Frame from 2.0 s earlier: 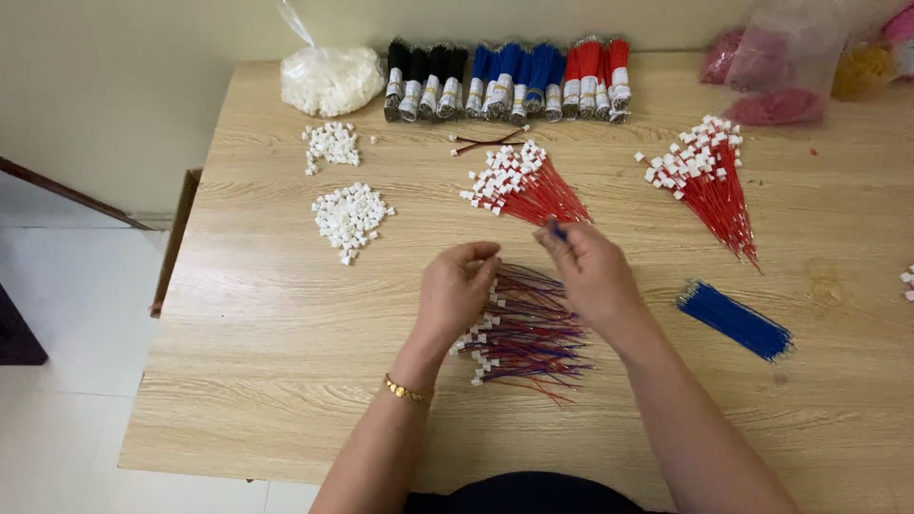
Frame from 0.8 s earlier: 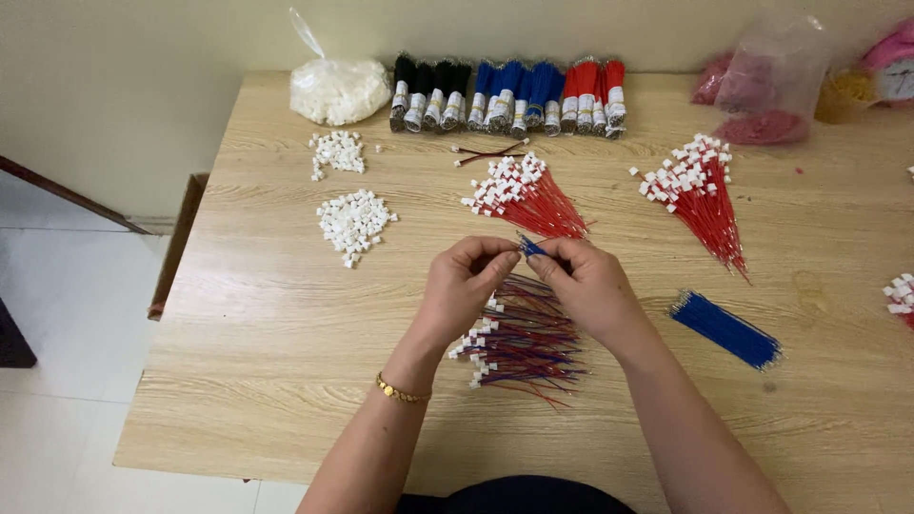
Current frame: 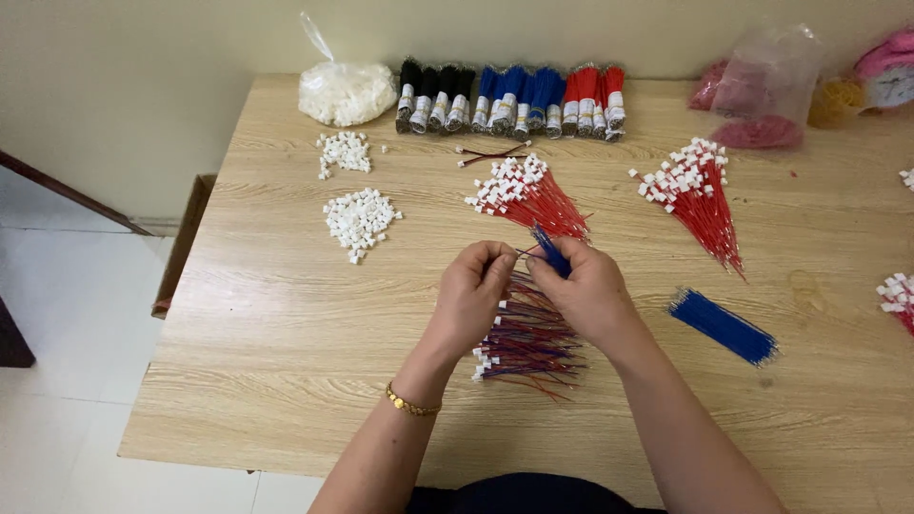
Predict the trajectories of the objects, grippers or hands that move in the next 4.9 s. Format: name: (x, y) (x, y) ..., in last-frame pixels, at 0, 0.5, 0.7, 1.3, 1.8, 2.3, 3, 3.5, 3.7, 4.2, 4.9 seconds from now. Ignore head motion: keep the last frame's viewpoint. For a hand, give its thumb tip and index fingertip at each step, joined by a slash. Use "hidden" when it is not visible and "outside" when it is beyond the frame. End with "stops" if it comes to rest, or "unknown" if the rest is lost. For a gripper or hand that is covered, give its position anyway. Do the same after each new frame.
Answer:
bunch of blue wires: (553, 254) (547, 254) (546, 254) (538, 256) (576, 215) (565, 223) (558, 231) (547, 251) (558, 254) (557, 252) (557, 264)
red wire with white connector: hidden hidden hidden hidden hidden hidden (508, 216) (521, 249) (528, 256) (533, 263) (529, 269)
left hand: (509, 257)/(517, 262) (498, 245)/(516, 253) (497, 245)/(516, 252) (511, 254)/(522, 259) (495, 243)/(491, 235) (496, 217)/(490, 212) (495, 222)/(494, 216) (521, 255)/(518, 249) (524, 258)/(525, 256) (522, 263)/(527, 262) (517, 265)/(523, 263)
right hand: (529, 263)/(534, 253) (526, 261)/(535, 259) (521, 267)/(530, 266) (522, 262)/(530, 265) (568, 224)/(555, 233) (557, 225)/(556, 241) (550, 237)/(550, 239) (532, 260)/(531, 257) (534, 259)/(535, 256) (545, 256)/(544, 280) (538, 271)/(537, 271)

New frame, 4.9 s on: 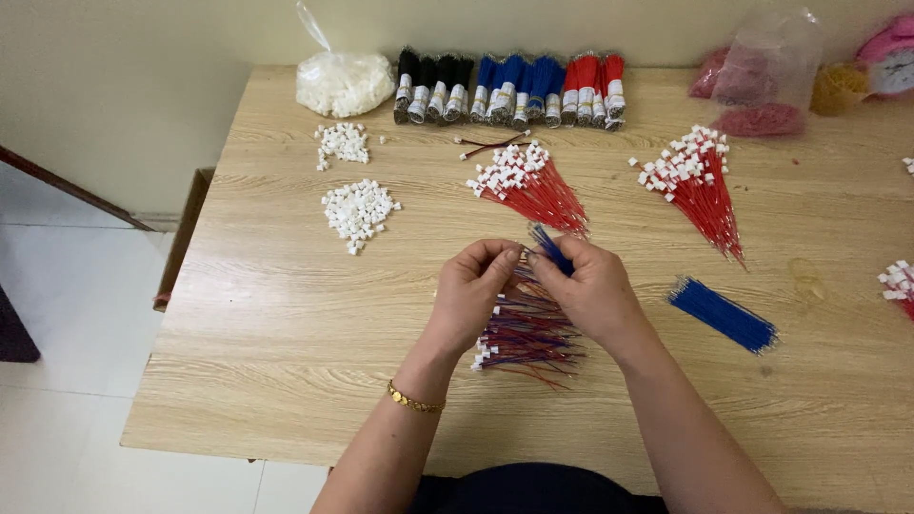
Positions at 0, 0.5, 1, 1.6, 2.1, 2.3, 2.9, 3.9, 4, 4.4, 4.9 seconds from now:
bunch of blue wires: (553, 251) (556, 248) (547, 252) (543, 254) (537, 255) (538, 255) (545, 257) (555, 291) (560, 291) (567, 291) (553, 278)
red wire with white connector: (526, 257) (523, 262) (520, 260) (516, 259) (515, 259) (516, 259) (518, 260) (522, 282) (527, 283) (534, 280) (523, 273)
left hand: (513, 253)/(519, 252) (506, 247)/(515, 250) (499, 248)/(512, 253) (499, 245)/(508, 253) (503, 247)/(510, 256) (505, 247)/(512, 255) (497, 248)/(513, 253) (508, 272)/(514, 279) (511, 271)/(520, 276) (517, 272)/(524, 280) (512, 268)/(517, 276)
right hand: (534, 258)/(533, 258) (535, 255)/(535, 253) (526, 259)/(533, 261) (529, 262)/(538, 271) (525, 261)/(537, 266) (527, 263)/(540, 265) (528, 267)/(535, 268) (531, 297)/(540, 296) (530, 300)/(535, 303) (544, 292)/(551, 297) (531, 279)/(529, 281)

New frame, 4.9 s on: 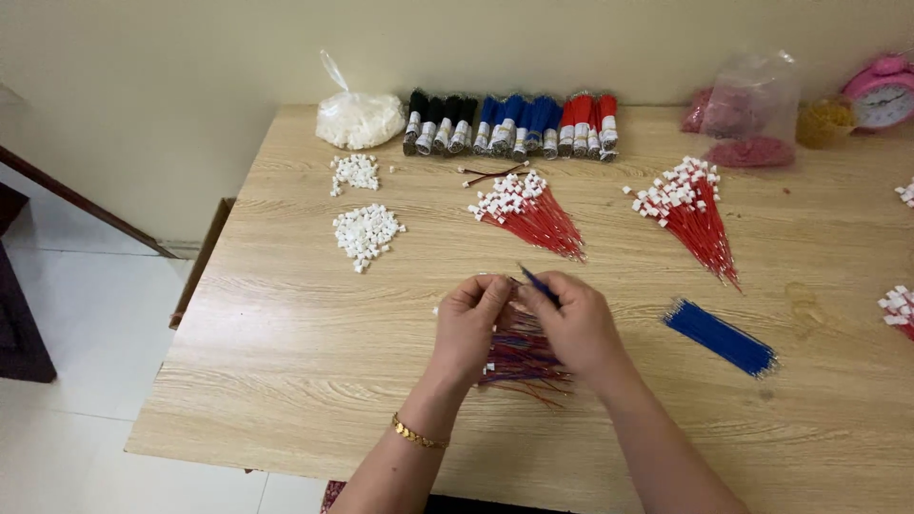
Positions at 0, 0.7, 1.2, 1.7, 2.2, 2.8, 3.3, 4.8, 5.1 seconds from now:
bunch of blue wires: (543, 287) (588, 241) (659, 247) (694, 245) (621, 233) (555, 246) (536, 264) (564, 224) (564, 231)
red wire with white connector: (516, 284) (575, 297) (578, 300) (525, 299) hidden hidden hidden hidden hidden
red wire with white connector: hidden hidden hidden hidden (522, 225) (519, 256) (512, 274) (519, 284) (519, 284)
left hand: (506, 280)/(512, 289) (508, 236)/(512, 224) (553, 277)/(555, 277) (506, 267)/(500, 282) (498, 216)/(501, 206) (506, 260)/(504, 247) (491, 272)/(499, 263) (509, 226)/(514, 215) (507, 228)/(506, 220)
right hand: (521, 287)/(521, 291) (569, 237)/(560, 247) (637, 240)/(628, 234) (663, 243)/(656, 242) (592, 234)/(592, 235) (532, 251)/(534, 249) (515, 272)/(523, 272) (567, 233)/(560, 246) (565, 236)/(560, 250)

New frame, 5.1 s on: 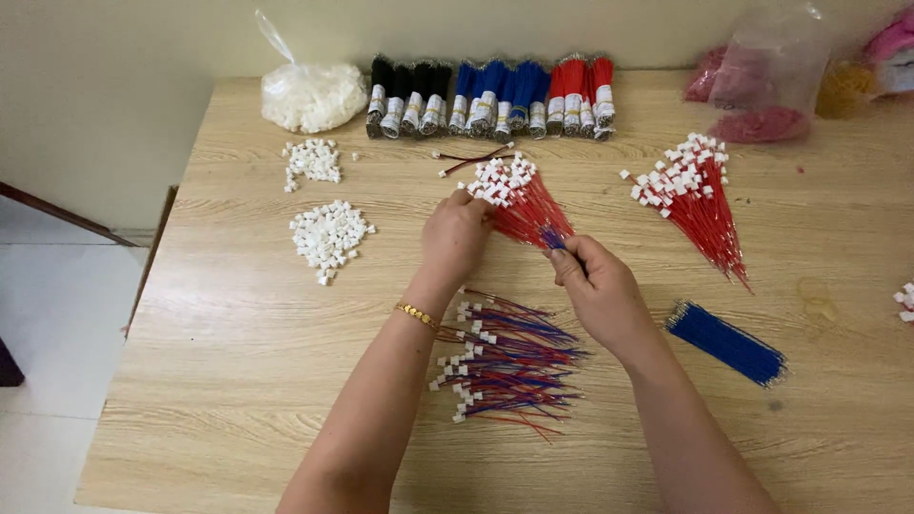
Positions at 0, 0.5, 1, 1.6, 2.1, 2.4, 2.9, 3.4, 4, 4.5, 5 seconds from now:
bunch of blue wires: (556, 243) (541, 254) (517, 276) (536, 301) (522, 308) (518, 309) (512, 310) (521, 284) (536, 283) (533, 295) (536, 301)
red wire with white connector: (514, 227) (505, 237) (500, 281) (505, 307) (496, 308) (496, 307) (494, 314) (504, 316) (504, 316) hidden hidden
red wire with white connector: hidden hidden hidden hidden hidden hidden (502, 296) (502, 296) (482, 278) (490, 320) (490, 335)
left hand: (489, 226)/(488, 216) (492, 236)/(487, 227) (504, 288)/(497, 268) (485, 297)/(487, 273) (477, 302)/(471, 272) (478, 303)/(470, 271) (483, 311)/(474, 286) (474, 329)/(473, 301) (470, 279)/(462, 274) (490, 292)/(490, 279) (477, 295)/(480, 283)
right hand: (557, 249)/(551, 264) (544, 261)/(538, 270) (515, 288)/(513, 292) (522, 302)/(524, 297) (503, 314)/(510, 310) (500, 310)/(511, 309) (494, 314)/(501, 311) (511, 296)/(519, 313) (522, 292)/(520, 288) (509, 308)/(515, 298) (508, 306)/(512, 303)

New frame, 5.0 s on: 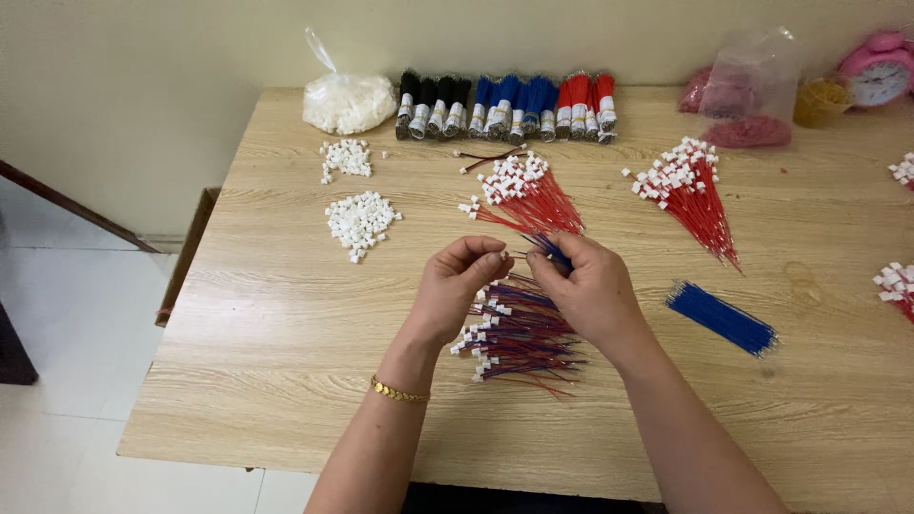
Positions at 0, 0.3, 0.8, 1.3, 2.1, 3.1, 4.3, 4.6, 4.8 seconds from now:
bunch of blue wires: (553, 254) (545, 255) (539, 253) (536, 254) (537, 255) (578, 222) (602, 236) (603, 237) (582, 244)
red wire with white connector: (520, 257) (514, 259) (515, 262) (516, 258) (517, 258) (549, 252) (567, 268) (542, 266) (523, 269)
left hand: (500, 255)/(503, 246) (493, 259)/(497, 250) (498, 260)/(502, 252) (502, 258)/(504, 250) (505, 260)/(509, 251) (480, 212)/(478, 196) (548, 254)/(552, 249) (510, 267)/(509, 261) (487, 237)/(487, 228)
right hand: (529, 258)/(532, 257) (522, 264)/(527, 262) (522, 263)/(533, 265) (521, 266)/(530, 267) (522, 267)/(529, 268) (575, 232)/(565, 233) (588, 239)/(581, 245) (586, 236)/(583, 240) (558, 247)/(560, 245)

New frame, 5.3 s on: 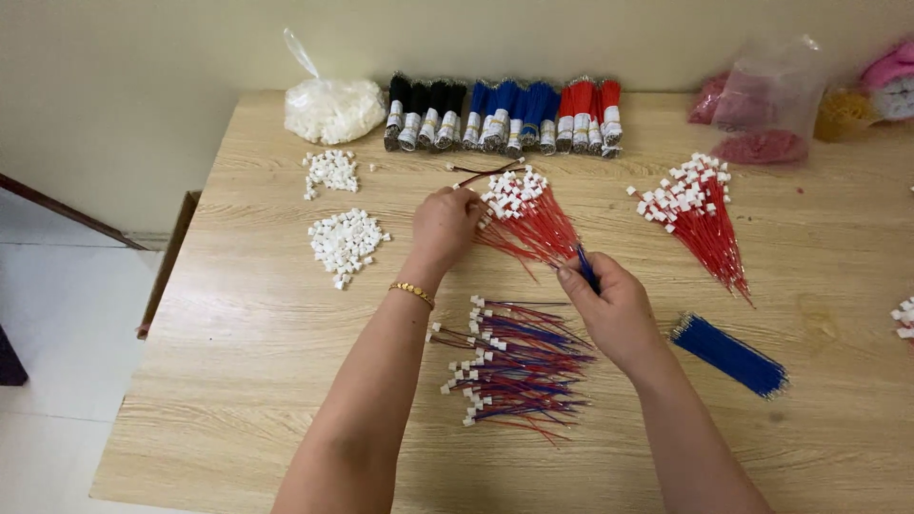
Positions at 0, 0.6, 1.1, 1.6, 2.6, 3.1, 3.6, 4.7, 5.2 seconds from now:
bunch of blue wires: (587, 270) (580, 281) (546, 320) (535, 343) (528, 311) (557, 272) (563, 293) (551, 322) (544, 319)
red wire with white connector: (500, 228) (497, 233) (509, 321) (505, 340) (510, 324) (519, 312) (519, 312) hidden hidden
red wire with white connector: hidden hidden (503, 275) (503, 275) (503, 275) (501, 250) (493, 257) (517, 322) (515, 329)
left hand: (480, 211)/(478, 204) (477, 223)/(474, 214) (503, 324)/(501, 300) (493, 336)/(493, 312) (494, 325)/(495, 310) (471, 249)/(463, 239) (467, 257)/(458, 246) (493, 302)/(498, 288) (492, 306)/(497, 296)
right hand: (562, 266)/(561, 274) (552, 286)/(551, 281) (528, 323)/(534, 315) (510, 350)/(517, 349) (517, 320)/(518, 326) (557, 284)/(552, 288) (537, 292)/(538, 289) (527, 319)/(535, 315) (523, 326)/(529, 320)

